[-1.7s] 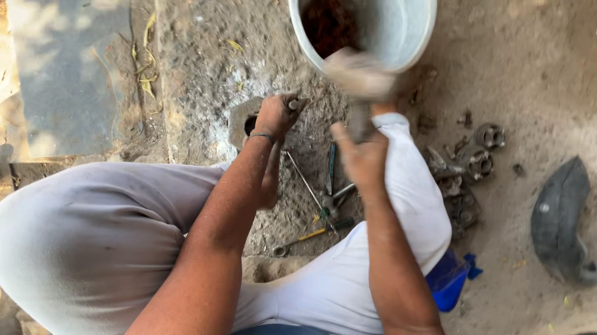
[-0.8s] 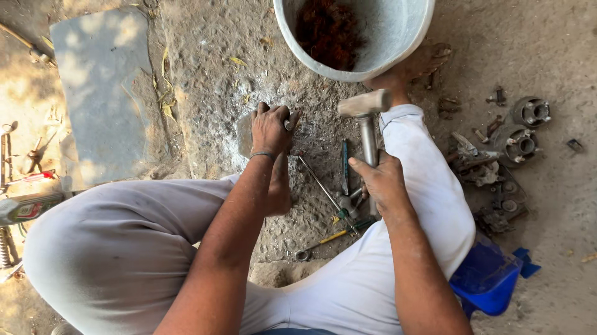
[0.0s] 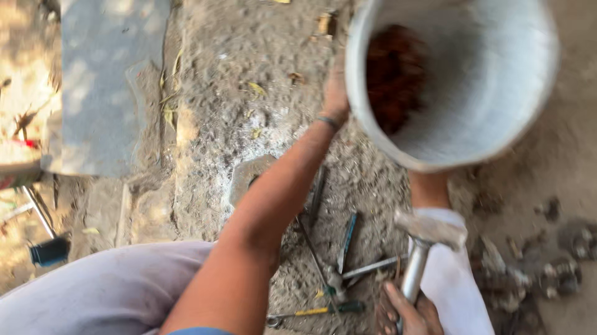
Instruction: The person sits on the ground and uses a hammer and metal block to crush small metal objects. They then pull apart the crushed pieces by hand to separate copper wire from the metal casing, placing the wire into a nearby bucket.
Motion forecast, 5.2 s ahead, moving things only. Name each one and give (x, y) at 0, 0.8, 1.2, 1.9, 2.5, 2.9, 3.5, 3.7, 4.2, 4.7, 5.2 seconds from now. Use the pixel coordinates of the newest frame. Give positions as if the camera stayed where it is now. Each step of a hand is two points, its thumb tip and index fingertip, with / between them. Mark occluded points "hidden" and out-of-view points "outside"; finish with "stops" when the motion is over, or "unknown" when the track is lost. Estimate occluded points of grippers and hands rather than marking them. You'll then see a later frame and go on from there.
steel-handled hammer: (418, 259) (390, 304) (364, 290) (377, 265) stops
small copper wire coil: (326, 25) (298, 103) (306, 211) outside outside (324, 312) (307, 295) (311, 313) (308, 280) (306, 285) (304, 271)
small brass casing: hidden hidden hidden hidden hidden hidden (326, 333) outside (321, 315) outside (341, 319)
left hand: (358, 52)/(355, 36) (301, 90)/(303, 79) (293, 209)/(292, 196) outside outside (319, 328)/(330, 312) (299, 316)/(310, 293) (302, 328)/(312, 305) (297, 293)/(312, 275) (296, 294)/(306, 273) (293, 290)/(311, 271)
right hand: (386, 283)/(385, 279) (361, 329)/(361, 333) (342, 305)/(345, 306) outside outside outside/(335, 325) outside/(329, 320) outside/(319, 332) (320, 325)/(330, 328) (313, 334)/(321, 331) (319, 308)/(322, 305)

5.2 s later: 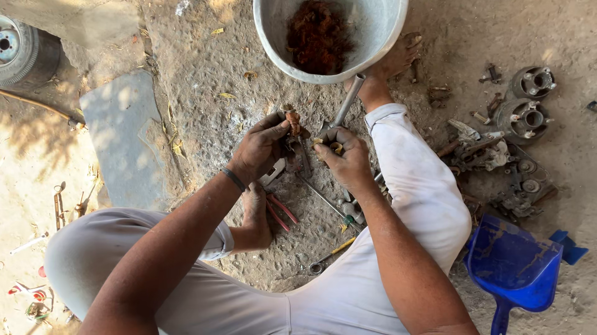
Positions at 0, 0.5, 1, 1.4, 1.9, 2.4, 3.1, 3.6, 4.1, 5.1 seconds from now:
grey bucket with copper wire: (329, 28) (329, 28) (329, 28) (329, 28) (329, 28) (329, 28) (330, 49) (280, 84) (272, 66) (272, 66)
small copper wire coil: (293, 122) (305, 134) (303, 136) (297, 136) (293, 133) (288, 133) (315, 51) (302, 131) (286, 97) (290, 99)
small brass casing: (336, 148) (336, 149) (334, 150) (324, 168) (336, 151) (337, 152) (323, 135) hidden hidden hidden
left hand: (284, 122)/(296, 117) (299, 135)/(306, 132) (302, 139)/(307, 137) (307, 144)/(308, 141) (306, 142)/(300, 140) (303, 142)/(303, 142) (317, 58)/(310, 55) (307, 137)/(298, 136) (287, 117)/(279, 84) (289, 115)/(284, 97)
right hand: (318, 147)/(318, 143) (310, 149)/(312, 142) (315, 147)/(313, 143) (314, 148)/(314, 144) (316, 147)/(317, 147) (317, 149)/(316, 148) (315, 161)/(323, 160) (319, 156)/(327, 156) (307, 114)/(305, 117) (297, 105)/(296, 106)

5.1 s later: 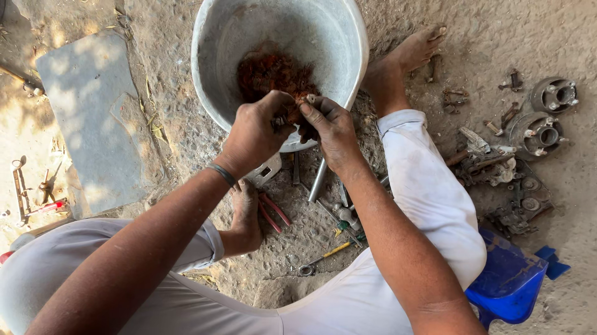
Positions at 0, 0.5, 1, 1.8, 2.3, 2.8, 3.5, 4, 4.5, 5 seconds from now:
small copper wire coil: (298, 104) (298, 106) (307, 117) (309, 105) (306, 102) (301, 103) (301, 103) (291, 101) (265, 65) (307, 94)
left hand: (296, 125)/(292, 102) (297, 125)/(290, 106) (288, 130)/(290, 125) (299, 120)/(293, 107) (290, 110)/(291, 106) (300, 122)/(285, 109) (293, 106)/(294, 114) (291, 97)/(283, 105) (260, 59)/(268, 66) (308, 95)/(310, 98)

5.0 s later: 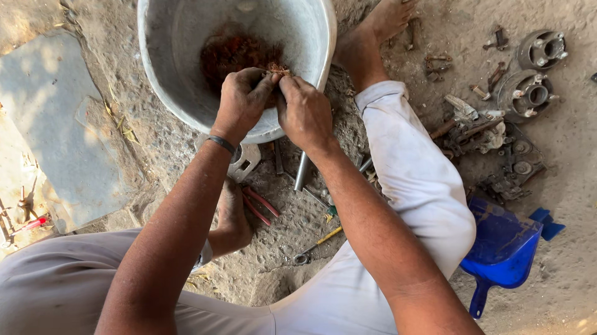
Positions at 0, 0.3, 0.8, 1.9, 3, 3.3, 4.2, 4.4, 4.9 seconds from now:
small copper wire coil: (274, 73) (260, 72) (258, 57) (295, 60) (275, 68) (275, 71) (277, 67) (272, 72) (259, 82)
left hand: (274, 74)/(278, 77) (251, 61)/(255, 70) (256, 64)/(252, 50) (275, 81)/(279, 57) (261, 72)/(264, 47) (276, 83)/(274, 81) (273, 78)/(276, 75) (268, 76)/(270, 78) (250, 84)/(254, 70)
right hand: (280, 90)/(283, 86) (270, 97)/(273, 103) (275, 82)/(283, 77) (290, 69)/(286, 63) (282, 78)/(283, 50) (282, 83)/(282, 61) (282, 82)/(281, 72) (272, 85)/(272, 70) (267, 96)/(266, 81)

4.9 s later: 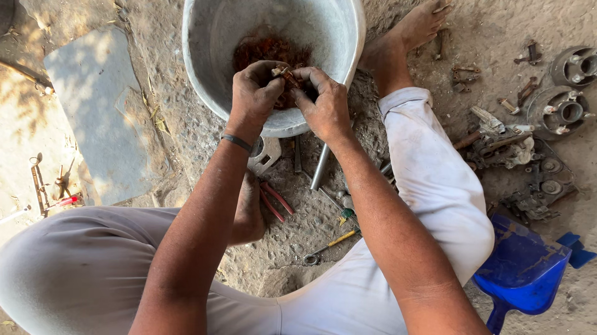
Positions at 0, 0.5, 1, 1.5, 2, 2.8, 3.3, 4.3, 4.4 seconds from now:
small copper wire coil: (287, 77) (290, 75) (295, 77) (299, 81) (296, 79) (297, 65) (284, 63) (278, 76) (274, 77)
left hand: (278, 78)/(284, 65) (277, 76)/(283, 64) (284, 78)/(289, 72) (287, 77)/(291, 74) (285, 74)/(289, 69) (296, 75)/(295, 67) (281, 69)/(284, 65) (277, 86)/(274, 73) (273, 88)/(263, 66)
right hand: (293, 91)/(294, 77) (295, 86)/(299, 76) (308, 75)/(304, 73) (290, 86)/(301, 75) (295, 87)/(292, 104) (296, 88)/(298, 85) (296, 86)/(295, 68) (301, 97)/(310, 92) (303, 91)/(309, 80)

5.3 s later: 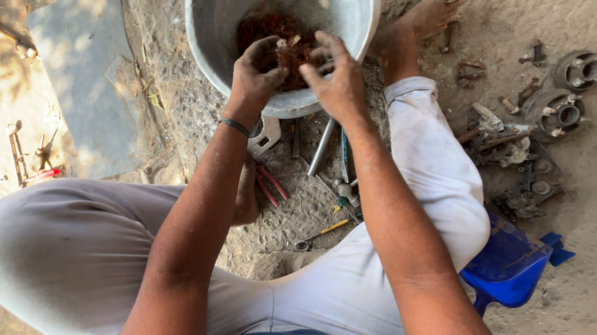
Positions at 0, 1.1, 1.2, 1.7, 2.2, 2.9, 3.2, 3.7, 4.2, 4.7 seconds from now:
small copper wire coil: (283, 54) (319, 90) (312, 65) (303, 83) (290, 69) (279, 31) (304, 69) (281, 41) (281, 60) (277, 34)
left hand: (288, 67)/(279, 36) (315, 85)/(320, 83) (311, 69)/(315, 66) (301, 84)/(301, 78) (289, 62)/(288, 60) (271, 43)/(277, 43) (293, 66)/(285, 65) (262, 35)/(258, 49) (267, 46)/(265, 58) (271, 44)/(273, 38)
right hand: (306, 66)/(321, 32) (331, 49)/(332, 71) (332, 49)/(332, 70) (336, 43)/(330, 63) (301, 71)/(304, 72) (332, 51)/(333, 55) (339, 37)/(338, 39) (317, 56)/(318, 46) (360, 35)/(353, 37) (312, 69)/(313, 63)

